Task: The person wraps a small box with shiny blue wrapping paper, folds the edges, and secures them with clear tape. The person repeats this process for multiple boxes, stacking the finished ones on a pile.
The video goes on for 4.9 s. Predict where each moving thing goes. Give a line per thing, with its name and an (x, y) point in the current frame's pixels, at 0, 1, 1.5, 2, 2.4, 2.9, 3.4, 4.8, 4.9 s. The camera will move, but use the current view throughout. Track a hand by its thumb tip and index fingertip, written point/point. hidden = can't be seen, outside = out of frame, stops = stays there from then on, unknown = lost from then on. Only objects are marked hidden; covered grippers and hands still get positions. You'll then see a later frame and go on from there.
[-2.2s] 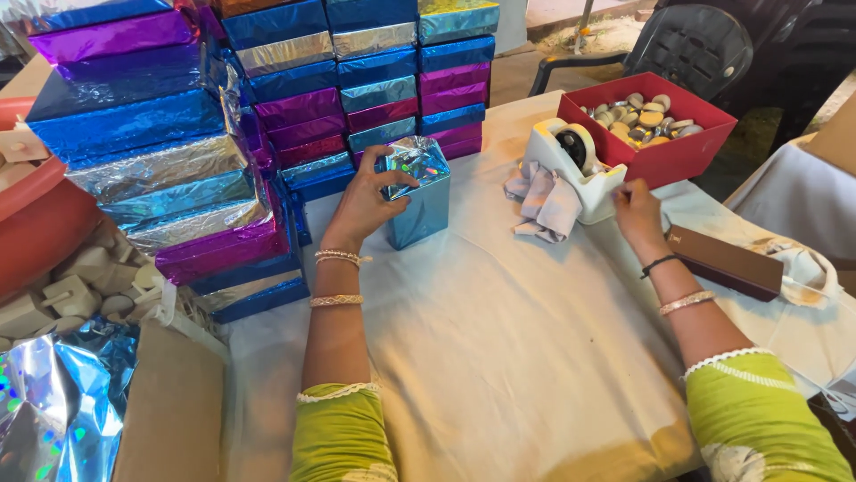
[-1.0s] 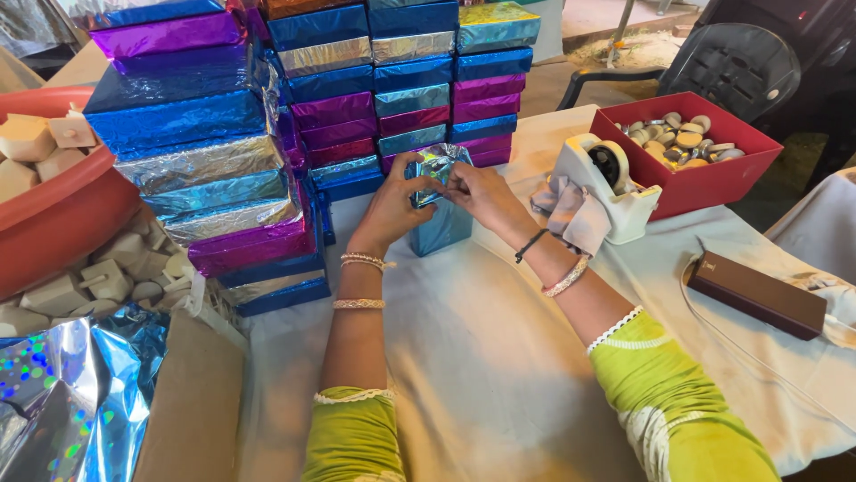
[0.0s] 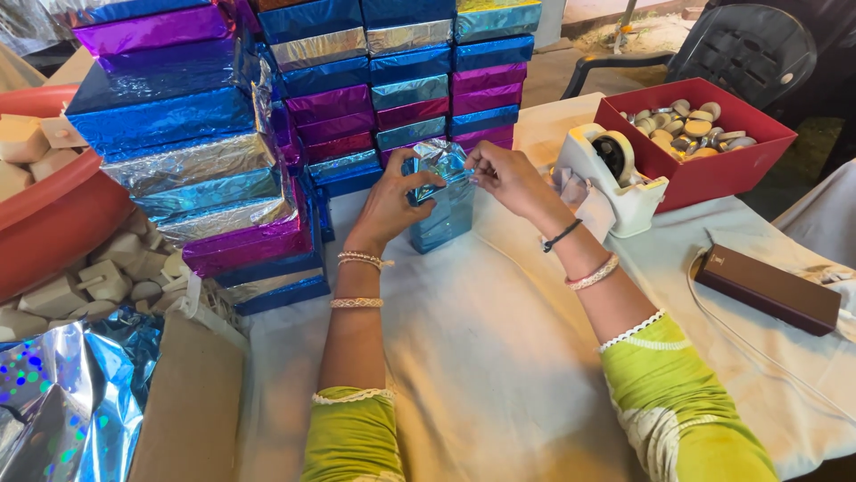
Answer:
piece of clear tape: (464, 175) (448, 175) (442, 176) hidden hidden hidden hidden hidden hidden
left hand: (433, 208)/(441, 187) (434, 209)/(439, 181) (435, 210)/(438, 182) (434, 210)/(437, 181) (434, 211)/(436, 182) (432, 210)/(437, 183) (428, 209)/(430, 174) (420, 180)/(390, 144) (418, 179)/(393, 144)
right hand: (472, 181)/(471, 167) (456, 176)/(459, 167) (447, 180)/(448, 173) (443, 184)/(445, 166) (444, 192)/(451, 179) (456, 187)/(458, 174) (451, 167)/(459, 161) (434, 192)/(432, 180) (434, 192)/(431, 175)

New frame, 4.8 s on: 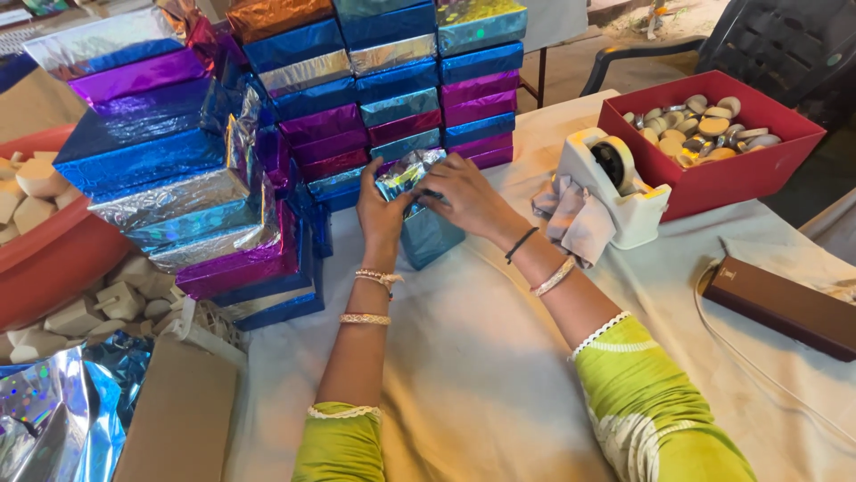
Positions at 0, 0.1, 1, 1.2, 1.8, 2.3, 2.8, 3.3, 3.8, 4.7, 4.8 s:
small box wrapped in shiny light blue paper: (423, 214) (425, 214) (427, 221) (429, 222) (434, 224) (438, 221) (441, 213) (444, 218) (445, 222) (440, 205) (436, 205)
left hand: (413, 193)/(381, 158) (412, 191)/(384, 158) (406, 209)/(389, 211) (406, 207)/(398, 208) (418, 204)/(414, 202) (423, 208)/(422, 207) (428, 208)/(431, 202) (429, 209)/(431, 201) (434, 213)/(437, 207) (441, 212)/(433, 197) (439, 212)/(430, 199)
right hand: (422, 207)/(419, 195) (422, 207)/(419, 190) (426, 204)/(422, 196) (426, 206)/(421, 196) (425, 204)/(422, 196) (438, 194)/(417, 183) (446, 185)/(455, 159) (443, 190)/(444, 173) (454, 200)/(449, 192) (447, 198)/(444, 185) (443, 198)/(440, 186)

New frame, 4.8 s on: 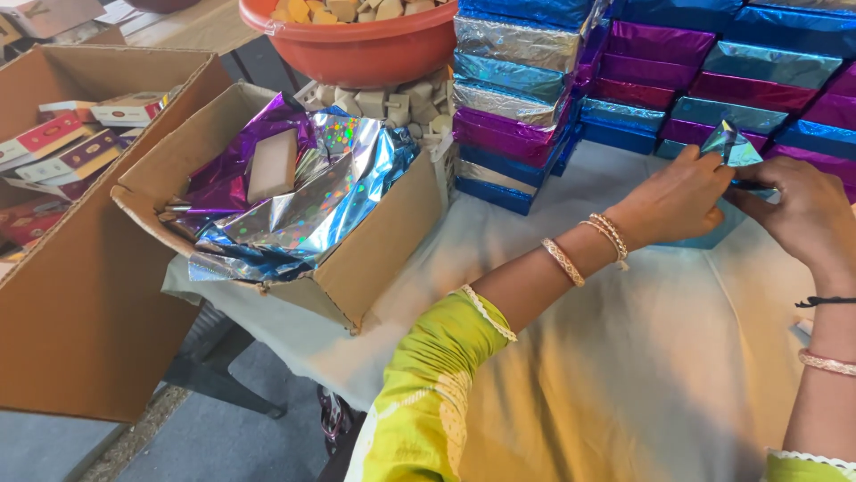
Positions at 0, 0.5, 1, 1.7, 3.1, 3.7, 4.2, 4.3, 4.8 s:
small box wrapped in shiny light blue paper: (716, 197) (713, 198) (702, 206) stops
left hand: (714, 206)/(716, 187) (715, 205)/(742, 154) (713, 144)/(712, 127) (714, 142)/(696, 121) (745, 161)/(690, 158) (747, 156)/(736, 142) (741, 134)/(730, 122) (711, 148)/(702, 126) (691, 170)/(687, 148)
right hand: (730, 196)/(739, 180) (727, 197)/(742, 172) (728, 211)/(727, 194) (723, 213)/(725, 196) (722, 213)/(720, 196) (719, 214)/(719, 197) (721, 214)/(720, 197) (719, 212)/(721, 196) (752, 191)/(763, 157)

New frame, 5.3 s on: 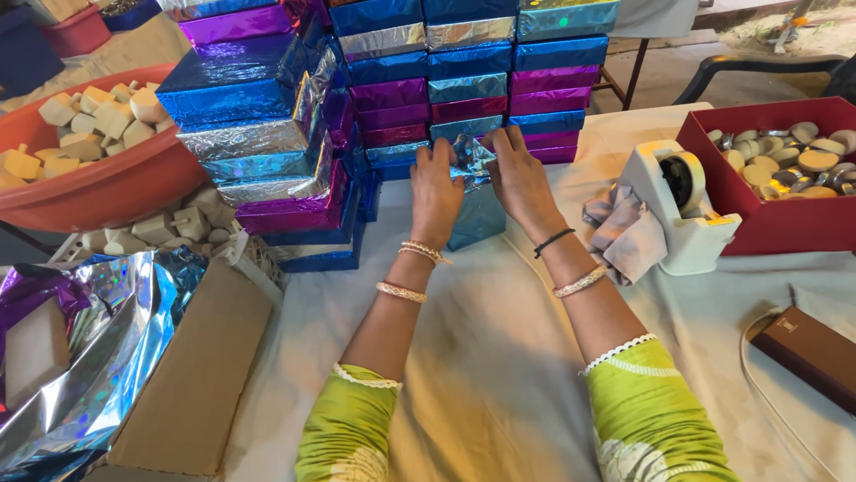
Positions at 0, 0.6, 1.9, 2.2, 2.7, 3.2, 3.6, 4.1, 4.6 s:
left hand: (460, 180)/(452, 157) (462, 182)/(451, 169) (462, 180)/(456, 162) (454, 173)/(444, 155) (454, 167)/(450, 161) (455, 169)/(457, 163) (462, 166)/(455, 164) (464, 175)/(465, 167) (465, 180)/(465, 172)
right hand: (491, 165)/(489, 142) (484, 161)/(480, 146) (493, 156)/(479, 151) (491, 159)/(482, 141) (485, 154)/(484, 143) (485, 158)/(480, 151) (483, 162)/(487, 148) (488, 164)/(482, 161) (492, 176)/(482, 160)

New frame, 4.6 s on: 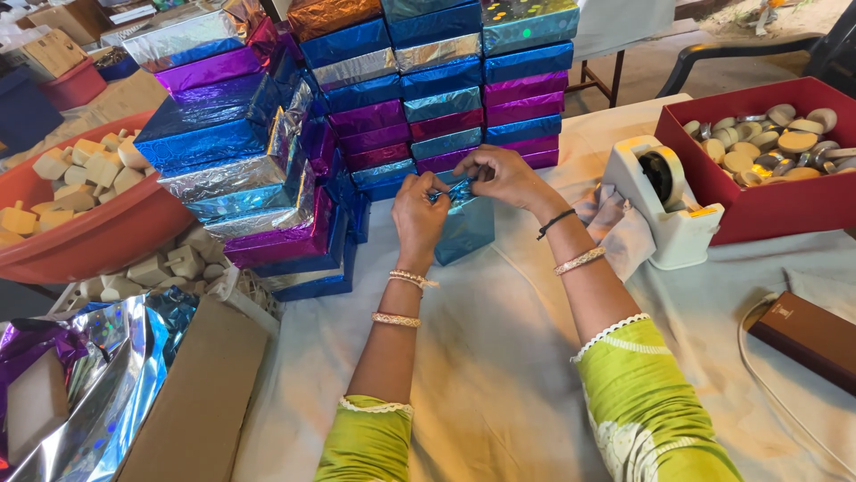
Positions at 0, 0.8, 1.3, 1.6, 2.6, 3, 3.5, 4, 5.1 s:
small box wrapped in shiny light blue paper: (464, 217) (465, 220) (465, 220) (461, 218) (459, 215) (459, 215) (454, 209) (448, 207) (446, 206)
right hand: (470, 190)/(458, 175) (472, 200)/(465, 191) (478, 204)/(464, 186) (481, 207)/(468, 190) (472, 203)/(470, 188) (471, 200)/(474, 183) (483, 182)/(485, 159) (622, 101)/(639, 99) (710, 171)/(721, 172)

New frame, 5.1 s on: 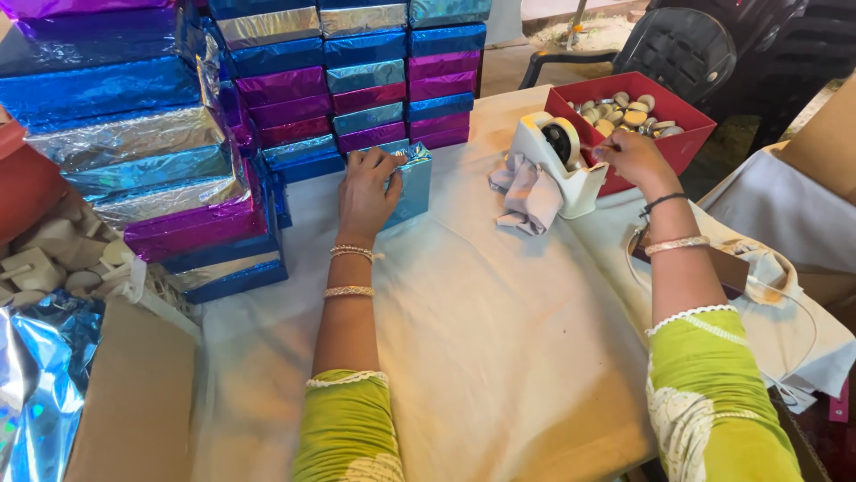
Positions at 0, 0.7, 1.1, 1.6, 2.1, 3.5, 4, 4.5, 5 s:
piece of clear tape: (588, 149) (600, 173) (599, 173) (597, 173) (599, 176) (424, 158) (412, 159) (414, 160) hidden
right hand: (596, 153)/(601, 155) (606, 176)/(609, 176) (604, 180)/(604, 180) (601, 178)/(607, 179) (598, 179)/(606, 180) (418, 149)/(426, 150) (418, 157)/(415, 149) (417, 161)/(429, 137) (427, 163)/(438, 143)

